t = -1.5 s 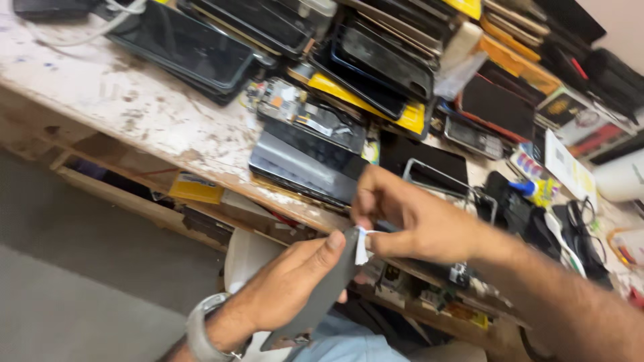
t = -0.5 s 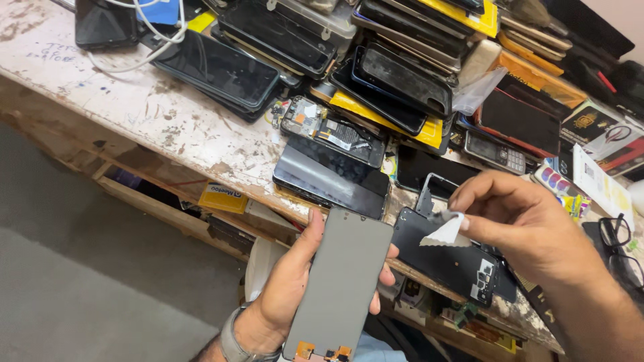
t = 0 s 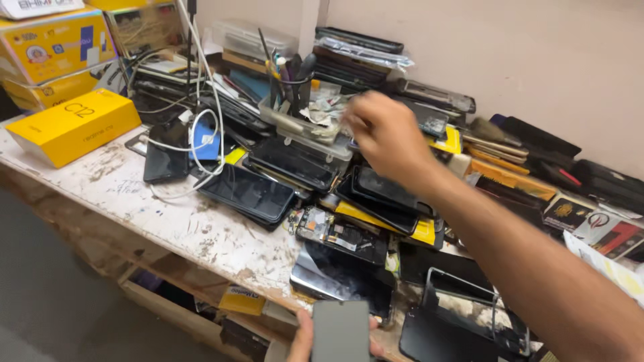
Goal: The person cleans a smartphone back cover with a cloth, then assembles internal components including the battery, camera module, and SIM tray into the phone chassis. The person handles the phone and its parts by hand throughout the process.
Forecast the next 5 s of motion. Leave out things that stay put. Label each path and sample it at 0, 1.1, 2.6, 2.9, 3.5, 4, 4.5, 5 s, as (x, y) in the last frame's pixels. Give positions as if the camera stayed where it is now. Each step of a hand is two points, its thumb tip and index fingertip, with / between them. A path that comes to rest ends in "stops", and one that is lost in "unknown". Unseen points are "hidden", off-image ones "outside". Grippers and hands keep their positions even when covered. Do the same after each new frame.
phone display panel with gray backing: (341, 334) outside outside outside outside outside outside outside
phone chassis with battery: (448, 340) hidden outside outside outside outside outside outside
left hand: (295, 303)/(364, 300) (505, 360)/(539, 302) (473, 359)/(465, 279) outside/(485, 283) outside/(502, 282) outside/(520, 289) outside/(523, 294) outside/(520, 297)
right hand: (350, 127)/(343, 120) outside outside outside outside outside outside outside

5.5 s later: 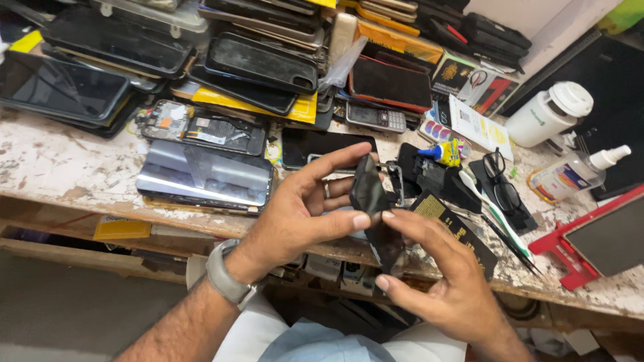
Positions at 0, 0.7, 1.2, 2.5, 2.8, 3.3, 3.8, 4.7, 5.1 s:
phone display panel with gray backing: (378, 214) (346, 218) hidden hidden hidden hidden hidden hidden hidden
phone chassis with battery: (369, 214) (342, 221) (362, 258) (365, 298) (365, 304) (327, 267) (296, 225) (299, 224) (303, 227)
left hand: (362, 222)/(369, 147) (313, 213)/(308, 164) (312, 255)/(311, 184) (355, 297)/(359, 269) (347, 299)/(358, 268) (354, 320)/(298, 221) (307, 231)/(303, 169) (314, 239)/(315, 171) (305, 229)/(307, 171)
right hand: (383, 283)/(388, 219) (409, 250)/(407, 228) (440, 282)/(451, 273) (401, 257)/(395, 243) (403, 258)/(392, 245) (402, 261)/(392, 245) (387, 275)/(393, 255) (363, 277)/(366, 253) (385, 281)/(394, 247)

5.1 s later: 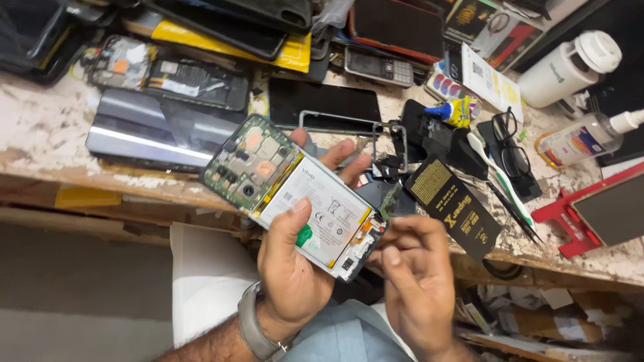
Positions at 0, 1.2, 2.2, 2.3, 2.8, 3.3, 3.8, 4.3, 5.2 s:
phone chassis with battery: (297, 197) (358, 288) (361, 285) (361, 284) (360, 274) (365, 279) (362, 278) (360, 277) (367, 270)
left hand: (300, 203)/(302, 133) (371, 266)/(365, 244) (383, 257)/(383, 227) (380, 256)/(382, 228) (381, 247)/(376, 227) (383, 253)/(377, 227) (382, 253)/(377, 232) (376, 253)/(374, 227) (377, 249)/(375, 226)
right hand: (386, 255)/(396, 219) (370, 232)/(361, 197) (398, 225)/(389, 208) (400, 232)/(388, 218) (409, 225)/(408, 209) (413, 224)/(405, 201) (408, 227)/(397, 207) (402, 225)/(395, 207) (399, 241)/(406, 219)

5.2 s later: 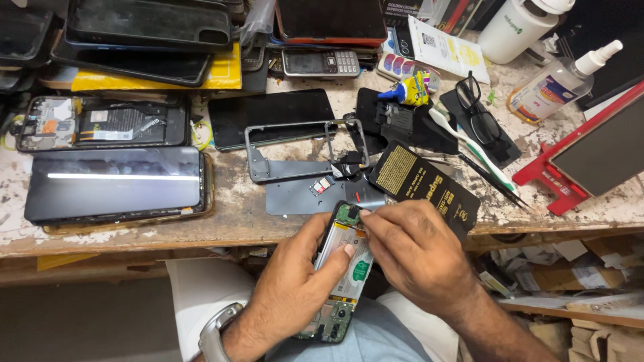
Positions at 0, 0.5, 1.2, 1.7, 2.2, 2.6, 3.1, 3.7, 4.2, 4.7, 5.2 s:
left hand: (348, 250)/(346, 225) (347, 249)/(345, 220) (341, 238)/(343, 221) (331, 227)/(329, 236) (333, 226)/(329, 237) (338, 232)/(337, 236) (335, 236)/(341, 220) (331, 229)/(337, 223) (334, 228)/(343, 213) stops
right hand: (369, 237)/(368, 214) (367, 235)/(365, 213) (368, 236)/(364, 216) (368, 237)/(367, 218) (366, 236)/(366, 216) (365, 228)/(363, 218) (361, 226)/(358, 204) (356, 228)/(354, 207) (360, 228)/(348, 219) (358, 226)/(353, 222) (361, 227)/(359, 218)

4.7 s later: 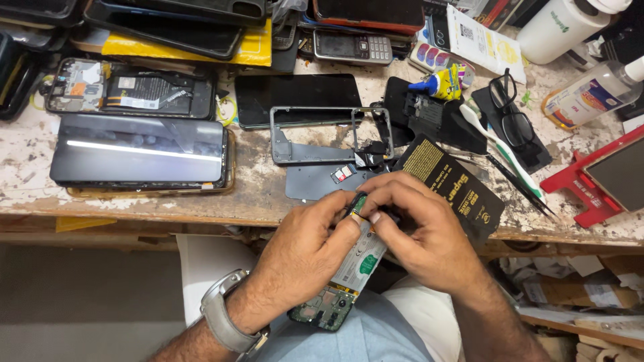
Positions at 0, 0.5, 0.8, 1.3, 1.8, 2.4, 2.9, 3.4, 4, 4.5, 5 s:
left hand: (353, 222)/(360, 204) (354, 222)/(361, 207) (356, 219)/(361, 208) (356, 215)/(352, 213) (362, 219)/(359, 214) (356, 216)/(352, 206) (345, 215)/(345, 209) (344, 217)/(344, 208) (349, 220)/(346, 205) (357, 225)/(346, 207) (348, 226)/(340, 206)
right hand: (375, 219)/(371, 214) (378, 220)/(376, 211) (378, 218)/(382, 203) (387, 222)/(388, 198) (376, 219)/(383, 198) (368, 217)/(372, 195) (363, 216)/(366, 193) (372, 221)/(372, 191) (371, 218)/(365, 191) (371, 217)/(367, 188) (362, 215)/(359, 199)

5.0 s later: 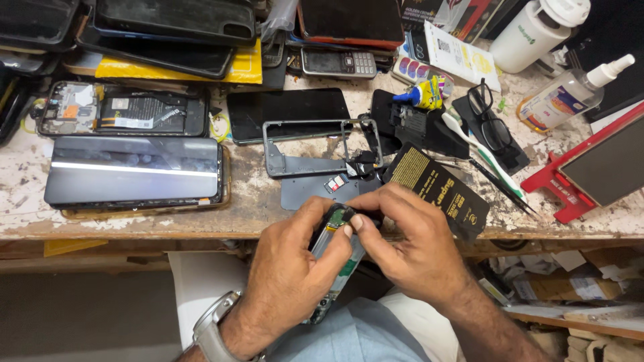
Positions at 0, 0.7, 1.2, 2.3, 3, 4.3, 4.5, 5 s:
phone chassis with battery: (337, 259) (343, 243) (335, 236) (287, 211) (293, 217) (286, 206) (286, 204) (293, 193)
small black phone component: (361, 163) (361, 163) (361, 163) (378, 164) (376, 159) (375, 126) (376, 145) (384, 132)
left hand: (347, 231)/(338, 213) (336, 201)/(332, 192) (320, 195)/(321, 189) (254, 245)/(257, 228) (260, 248)/(262, 233) (258, 240)/(261, 217) (258, 238)/(262, 214) (276, 231)/(275, 195)
right hand: (359, 220)/(356, 205) (365, 242)/(374, 187) (355, 249)/(366, 192) (373, 177)/(368, 155) (363, 165)/(363, 156) (372, 145)/(370, 133) (373, 162)/(377, 146) (368, 154)/(368, 140)

